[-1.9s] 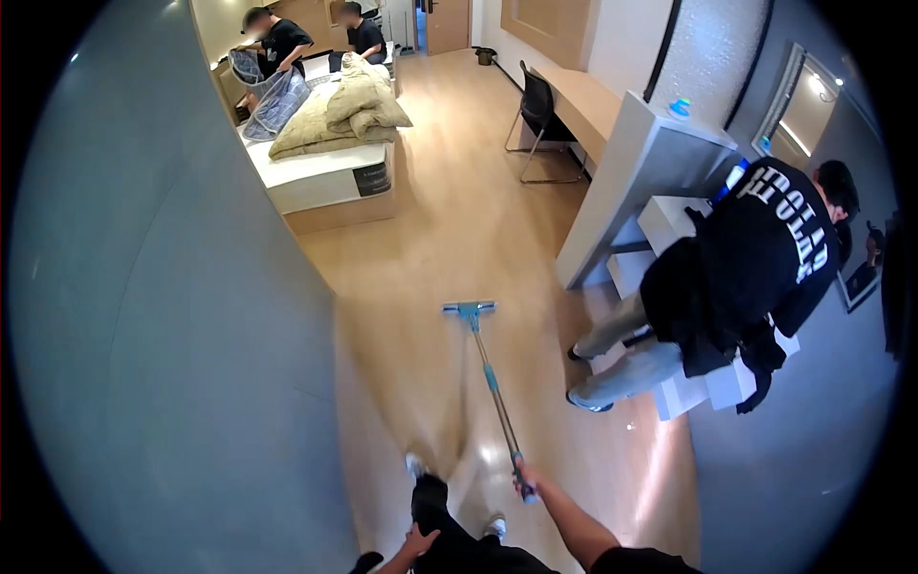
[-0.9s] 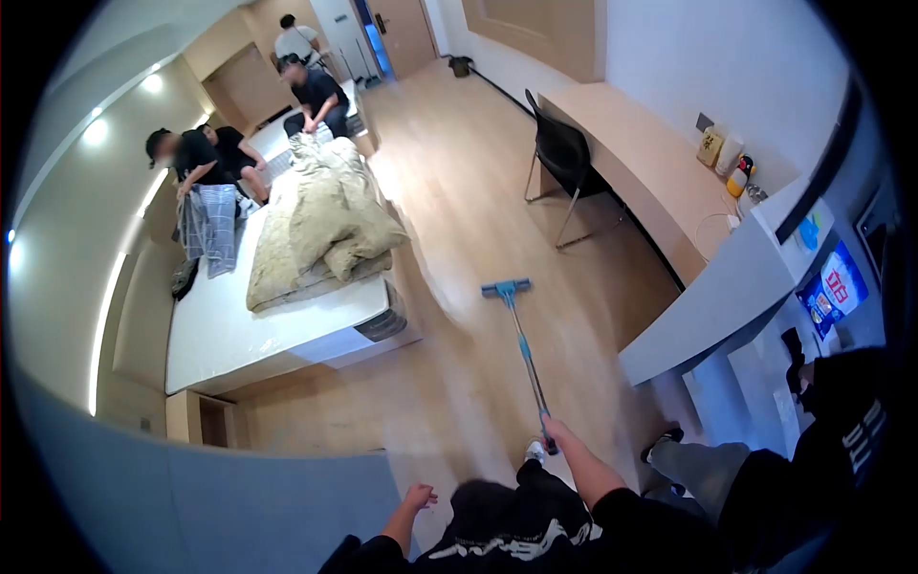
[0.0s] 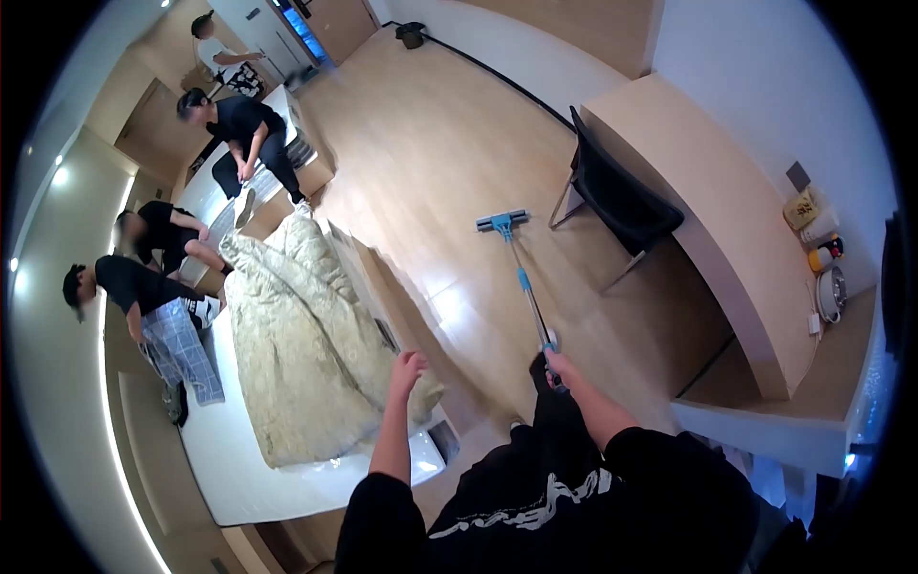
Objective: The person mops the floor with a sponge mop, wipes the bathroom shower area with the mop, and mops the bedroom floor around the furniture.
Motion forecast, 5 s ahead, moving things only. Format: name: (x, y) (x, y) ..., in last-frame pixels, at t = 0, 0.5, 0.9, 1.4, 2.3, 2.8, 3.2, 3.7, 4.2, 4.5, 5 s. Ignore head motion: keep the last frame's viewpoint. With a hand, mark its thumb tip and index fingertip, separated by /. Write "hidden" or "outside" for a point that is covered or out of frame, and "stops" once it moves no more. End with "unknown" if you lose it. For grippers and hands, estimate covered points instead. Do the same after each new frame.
blue sponge mop: (524, 280) (490, 167) (450, 115) (467, 89) (498, 211) (496, 75) (500, 110) (454, 227) (513, 159) (535, 134) (434, 208)
left hand: (417, 353)/(419, 352) (469, 274)/(449, 269) (430, 205)/(420, 202) (383, 201)/(382, 206) (499, 244)/(497, 248) (467, 129)/(466, 135) (445, 150)/(443, 159) (430, 259)/(429, 256) (495, 186)/(495, 185) (518, 153)/(518, 147) (417, 233)/(411, 232)
right hand: (546, 348)/(547, 368) (520, 223)/(523, 240) (456, 156)/(454, 166) (475, 119)/(480, 130) (477, 252)/(493, 254) (501, 103)/(502, 109) (499, 151)/(503, 161) (369, 252)/(364, 267) (440, 167)/(430, 174) (474, 149)/(462, 157) (344, 221)/(339, 235)

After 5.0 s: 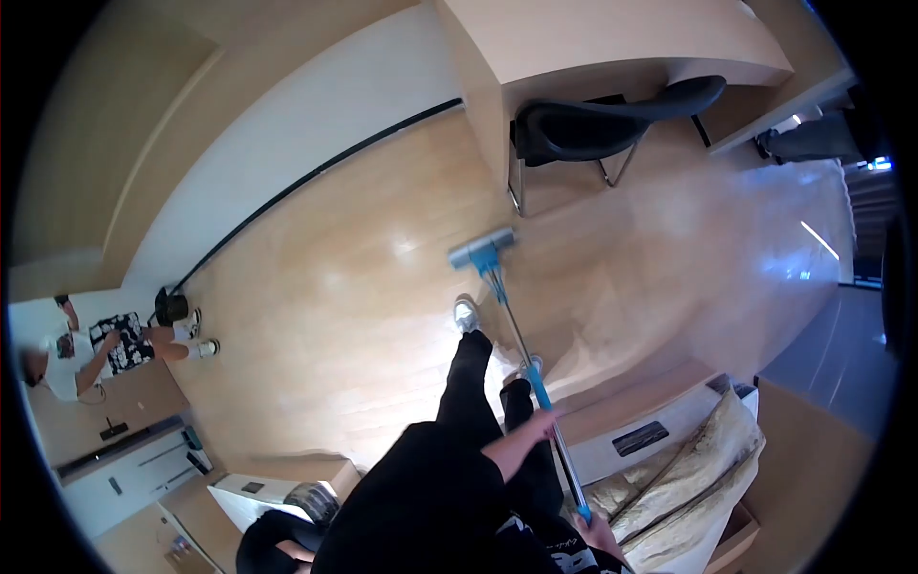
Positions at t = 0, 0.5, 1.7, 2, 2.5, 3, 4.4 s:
blue sponge mop: (535, 380) (474, 318) (459, 377) (341, 277) (358, 302) (401, 410) (369, 439)
left hand: (561, 408)/(557, 416) (495, 343)/(499, 349) (500, 404)/(499, 410) (365, 326)/(374, 327) (393, 353)/(401, 362) (429, 433)/(427, 440) (412, 505)/(415, 501)
right hand: (578, 517)/(585, 518) (520, 453)/(540, 461) (505, 511)/(524, 514) (381, 391)/(407, 398) (395, 416)/(418, 430) (436, 545)/(456, 550) (396, 550)/(409, 554)

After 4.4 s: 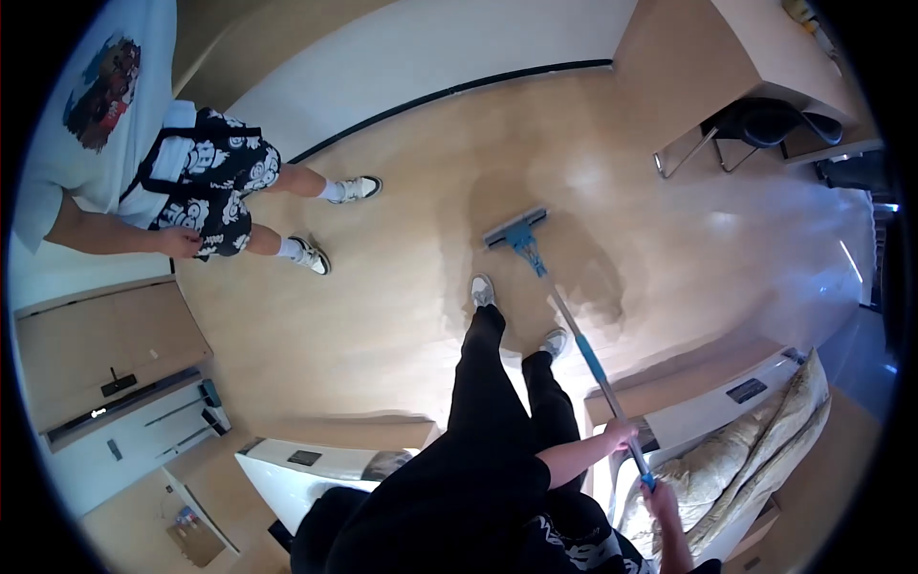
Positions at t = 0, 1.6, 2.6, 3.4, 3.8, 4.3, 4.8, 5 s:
blue sponge mop: (590, 357) (497, 285) (443, 81) (332, 77) (258, 139) (332, 130) (466, 96) (376, 134)
left hand: (634, 434)/(632, 430) (541, 330)/(541, 348) (502, 63)/(510, 69) (373, 56)/(383, 55) (307, 115)/(316, 111) (391, 120)/(407, 115) (490, 79)/(498, 77) (400, 120)/(408, 116)
right hand: (642, 485)/(649, 489) (556, 410)/(562, 437) (562, 41)/(577, 44) (386, 12)/(403, 6) (293, 100)/(306, 92) (391, 86)/(405, 83) (545, 26)/(564, 24) (449, 82)/(466, 79)

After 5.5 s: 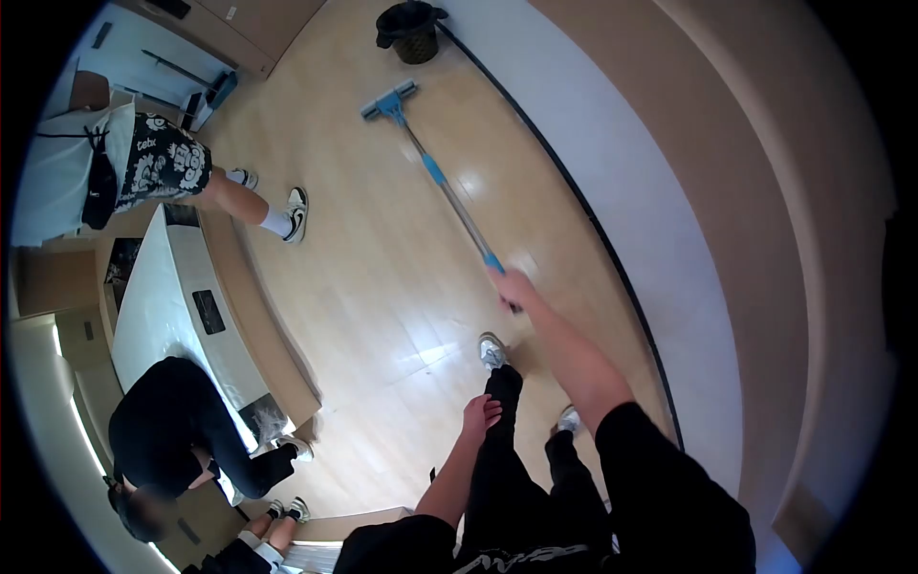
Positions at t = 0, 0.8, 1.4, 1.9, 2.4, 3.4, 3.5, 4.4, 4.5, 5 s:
blue sponge mop: (435, 172) (577, 417) (278, 211) (503, 434) (493, 458) (228, 191) (232, 158) (246, 98) (241, 98) outside
left hand: (485, 396)/(491, 396) (601, 436)/(604, 448) (401, 439)/(410, 439) (519, 485)/(521, 483) (528, 480)/(525, 484) (200, 310)/(214, 327) (197, 266)/(206, 284) (162, 172)/(156, 178) (153, 166)/(153, 171) (264, 13)/(258, 18)
right hand: (490, 271)/(501, 296) (638, 532)/(644, 534) (319, 237)/(330, 264) (556, 547)/(564, 553) outside (242, 256)/(252, 229) (245, 213)/(257, 190) (207, 142)/(229, 121) (201, 142)/(223, 125) (290, 14)/(307, 3)

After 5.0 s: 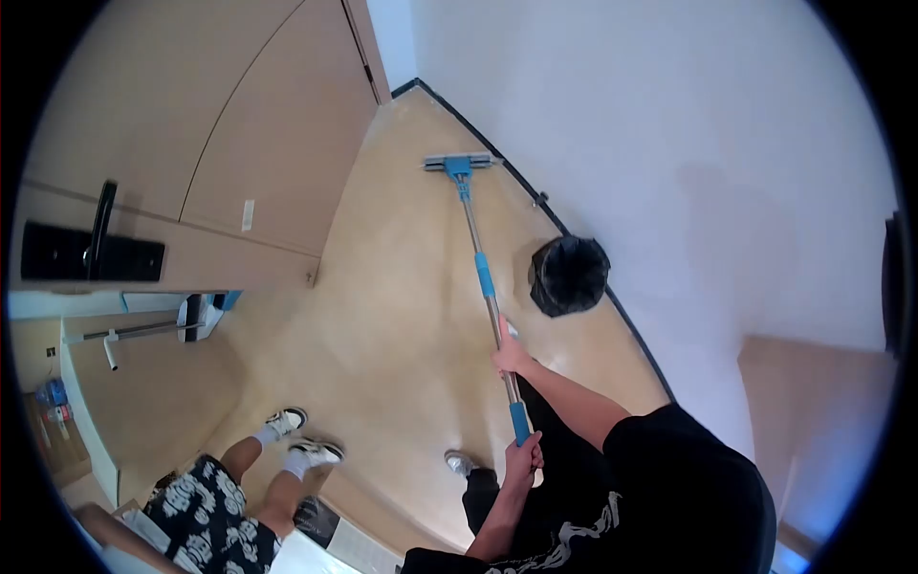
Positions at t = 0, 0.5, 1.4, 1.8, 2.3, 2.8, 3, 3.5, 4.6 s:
blue sponge mop: (485, 276) (458, 219) (485, 300) (481, 300) (473, 297) (546, 342) (570, 385) (549, 446) (458, 503)
left hand: (539, 433)/(533, 443) (515, 371)/(511, 387) (456, 485)/(448, 483) (454, 492)/(443, 467) (417, 484)/(412, 462) (550, 519)/(541, 501) (565, 543)/(558, 526) outside/(470, 566) outside
right hand: (499, 354)/(506, 315) (470, 293)/(478, 258) (459, 382)/(482, 350) (457, 362)/(475, 338) (442, 345)/(465, 329) (524, 383)/(538, 362) (552, 418)/(566, 399) (517, 474)/(540, 462) (440, 542)/(463, 526)

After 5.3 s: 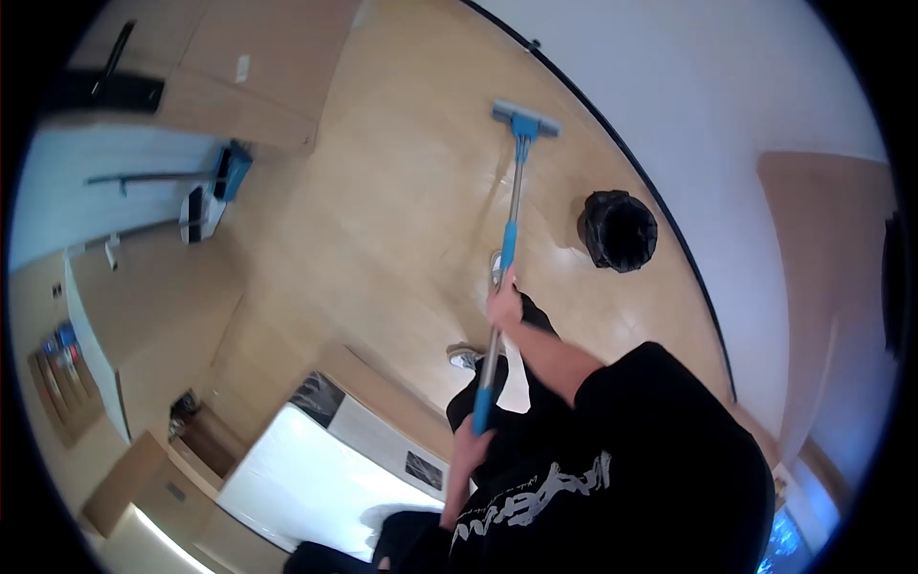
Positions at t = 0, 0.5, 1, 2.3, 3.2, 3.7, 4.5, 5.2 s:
blue sponge mop: (509, 247) (414, 413) (424, 392) (417, 390) (406, 402) (394, 283) (602, 392) (450, 116)
wooden door with black lock: (215, 57) (215, 57) (179, 16) outside (486, 33) stops
left hand: (495, 432)/(486, 424) (452, 535)/(447, 536) (474, 515)/(473, 521) (471, 505)/(472, 514) (442, 506)/(435, 510) (426, 382)/(422, 392) (615, 411)/(611, 413) (481, 146)/(477, 148)
right hand: (495, 290)/(516, 267) (430, 457)/(435, 422) (95, 105)/(75, 89) outside (437, 415)/(450, 407) (407, 369)/(412, 381) (653, 506)/(658, 509) (555, 210)/(570, 224)

